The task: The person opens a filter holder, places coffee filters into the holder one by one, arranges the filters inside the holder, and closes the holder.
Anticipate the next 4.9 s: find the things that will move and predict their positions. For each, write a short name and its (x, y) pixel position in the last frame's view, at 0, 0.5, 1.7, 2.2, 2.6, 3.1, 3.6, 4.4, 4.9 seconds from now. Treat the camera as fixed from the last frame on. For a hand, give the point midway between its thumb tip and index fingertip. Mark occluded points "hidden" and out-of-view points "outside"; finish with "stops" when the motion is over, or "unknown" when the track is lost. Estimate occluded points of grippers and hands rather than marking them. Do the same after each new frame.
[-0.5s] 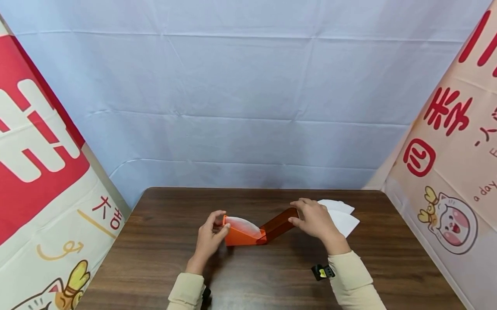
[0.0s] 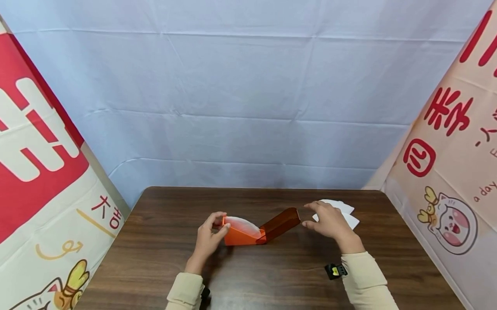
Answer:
white paper coffee filter: (349, 222) (349, 222) (327, 222) (330, 223) (332, 223) (332, 222) (328, 218) (326, 220) (326, 222)
right hand: (310, 214) (317, 218) (335, 219) (344, 220) (349, 220) (348, 223) (353, 223) (353, 218) (350, 217)

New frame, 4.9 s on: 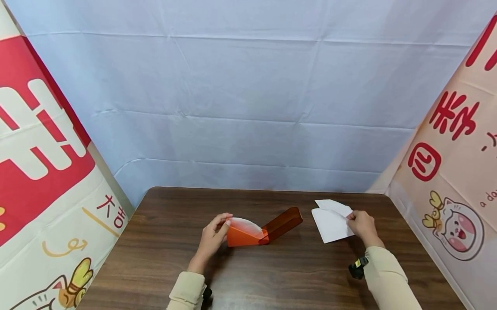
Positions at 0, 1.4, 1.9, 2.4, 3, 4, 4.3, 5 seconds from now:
white paper coffee filter: (330, 224) (331, 209) (331, 207) (327, 206) (320, 198) (301, 200) (296, 200) (283, 206)
right hand: (353, 221) (356, 207) (357, 207) (354, 203) (346, 202) (327, 201) (321, 201) (309, 203)

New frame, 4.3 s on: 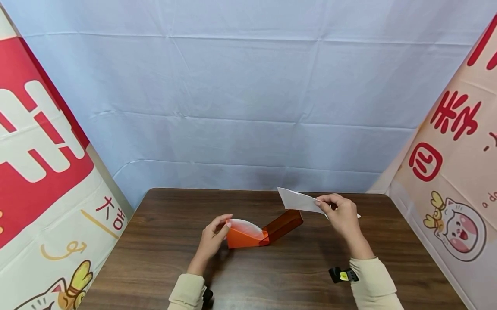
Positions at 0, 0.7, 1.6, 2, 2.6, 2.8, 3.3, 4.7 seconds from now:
white paper coffee filter: (297, 201) (284, 207) (270, 215) (263, 216) (254, 219) (252, 219) (248, 219) (242, 223)
right hand: (322, 202) (309, 204) (293, 208) (286, 210) (276, 214) (274, 214) (271, 216) (260, 221)

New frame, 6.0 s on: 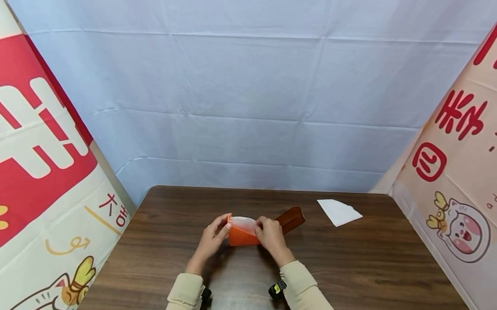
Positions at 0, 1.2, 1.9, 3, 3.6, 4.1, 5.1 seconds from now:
white paper coffee filter: (339, 211) (339, 211) (339, 211) (339, 211) (339, 211) (339, 211) (328, 207)
right hand: (262, 225) (258, 233) (263, 231) (293, 208) (313, 209) (322, 213) (338, 215)

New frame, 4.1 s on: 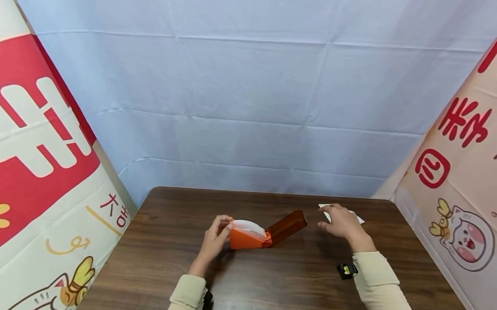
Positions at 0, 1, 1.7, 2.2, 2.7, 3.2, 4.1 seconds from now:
white paper coffee filter: (328, 213) (333, 212) (336, 214) (336, 215) (336, 215) (336, 215) (341, 218)
right hand: (324, 217) (340, 220) (351, 220) (355, 220) unknown

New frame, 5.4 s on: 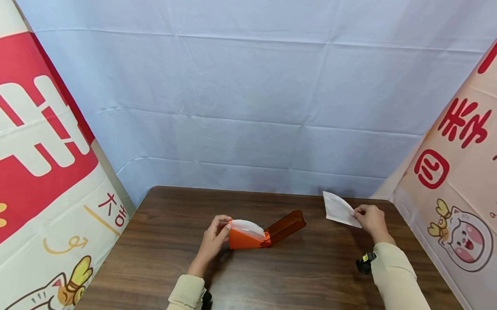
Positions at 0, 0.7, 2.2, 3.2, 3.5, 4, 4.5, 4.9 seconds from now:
white paper coffee filter: (339, 210) (343, 210) (313, 203) (276, 204) (270, 209) (262, 213) (257, 216) (255, 219)
right hand: (359, 213) (364, 211) (336, 203) (299, 204) (293, 208) (284, 213) (278, 215) (276, 217)

